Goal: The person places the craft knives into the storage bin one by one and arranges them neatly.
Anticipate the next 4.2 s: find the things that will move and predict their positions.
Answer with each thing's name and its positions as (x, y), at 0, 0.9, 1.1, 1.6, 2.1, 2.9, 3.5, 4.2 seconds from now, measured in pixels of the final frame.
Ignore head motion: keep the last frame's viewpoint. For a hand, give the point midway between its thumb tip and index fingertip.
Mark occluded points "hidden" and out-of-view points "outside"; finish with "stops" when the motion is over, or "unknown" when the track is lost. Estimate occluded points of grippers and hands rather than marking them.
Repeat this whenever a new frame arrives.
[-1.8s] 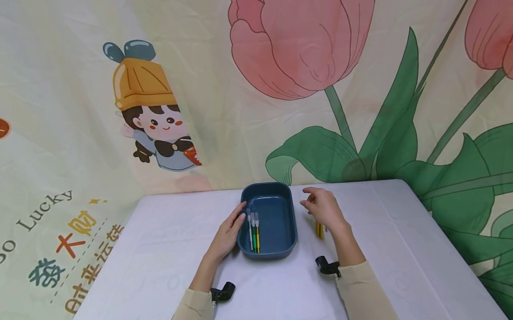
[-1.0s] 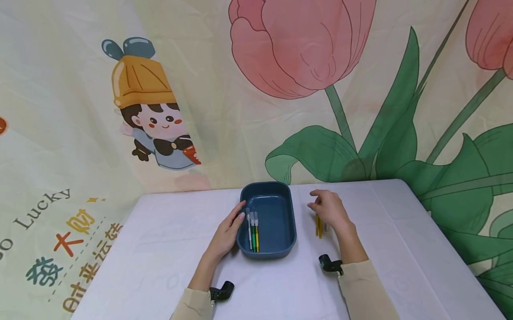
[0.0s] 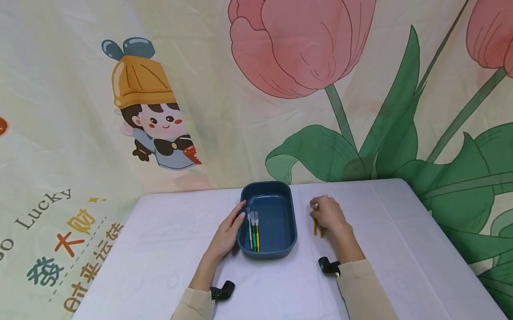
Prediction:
yellow craft knife: (315, 220) (314, 221) (314, 221) (314, 220) (311, 212) (300, 203) (289, 201) (276, 208)
right hand: (297, 207) (296, 207) (295, 206) (294, 202) (290, 196) (281, 190) (271, 192) (258, 197)

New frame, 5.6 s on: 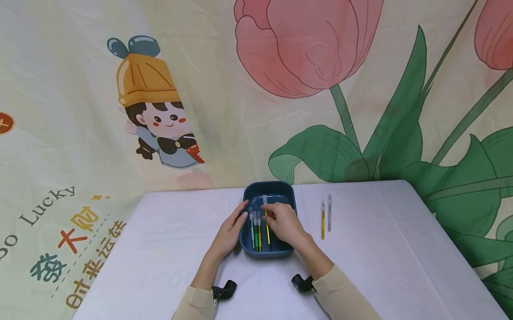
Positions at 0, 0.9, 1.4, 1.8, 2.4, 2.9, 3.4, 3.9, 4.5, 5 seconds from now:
yellow craft knife: (267, 221) (266, 229) (265, 231) stops
right hand: (249, 211) (247, 219) (247, 222) (246, 224) (246, 221) (248, 216) (255, 208) (266, 200) (281, 195) (291, 194)

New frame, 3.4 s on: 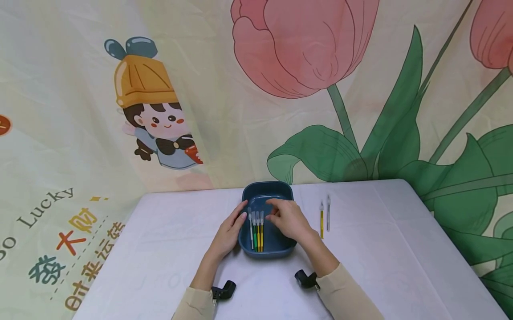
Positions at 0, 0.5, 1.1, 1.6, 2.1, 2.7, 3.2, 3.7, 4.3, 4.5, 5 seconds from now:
right hand: (253, 208) (265, 200) (279, 195) (289, 194) (297, 194) (303, 197) (305, 201) (303, 206) (298, 209) stops

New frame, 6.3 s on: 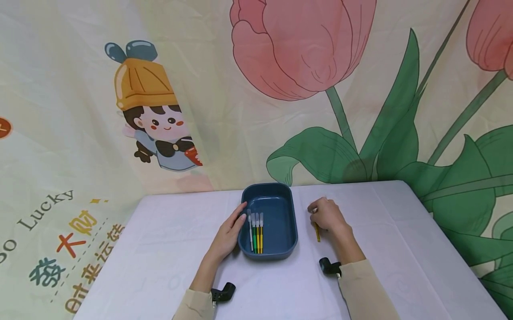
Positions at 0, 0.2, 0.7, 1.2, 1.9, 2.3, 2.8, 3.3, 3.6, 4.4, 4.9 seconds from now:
yellow craft knife: (316, 224) (315, 223) (308, 215) (302, 211) (290, 207) (279, 209) (269, 217) (267, 221) (265, 225) (265, 230) (265, 232)
right hand: (296, 212) (295, 210) (289, 201) (282, 197) (270, 194) (259, 197) (250, 205) (248, 210) (247, 213) (247, 218) (247, 221)

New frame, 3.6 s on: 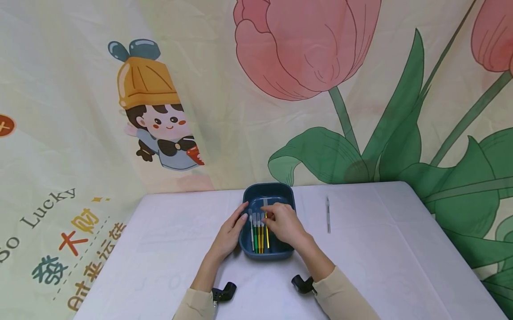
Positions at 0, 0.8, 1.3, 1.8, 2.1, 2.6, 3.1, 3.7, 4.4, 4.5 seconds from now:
right hand: (249, 213) (248, 218) (248, 220) (248, 225) (248, 225) (249, 226) (248, 222) (252, 213) (270, 199) (272, 198)

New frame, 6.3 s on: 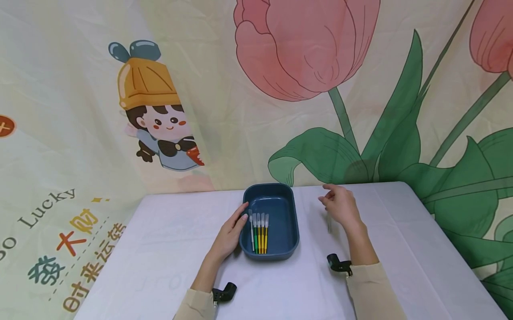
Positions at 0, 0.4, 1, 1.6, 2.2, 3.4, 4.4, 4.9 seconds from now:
silver craft knife: (328, 216) (328, 216) (328, 216) (328, 216) (328, 216) (330, 218) (322, 211) (313, 207)
right hand: (307, 191) (309, 193) (314, 194) (312, 199) (310, 202) (311, 209) (305, 199) (295, 192)

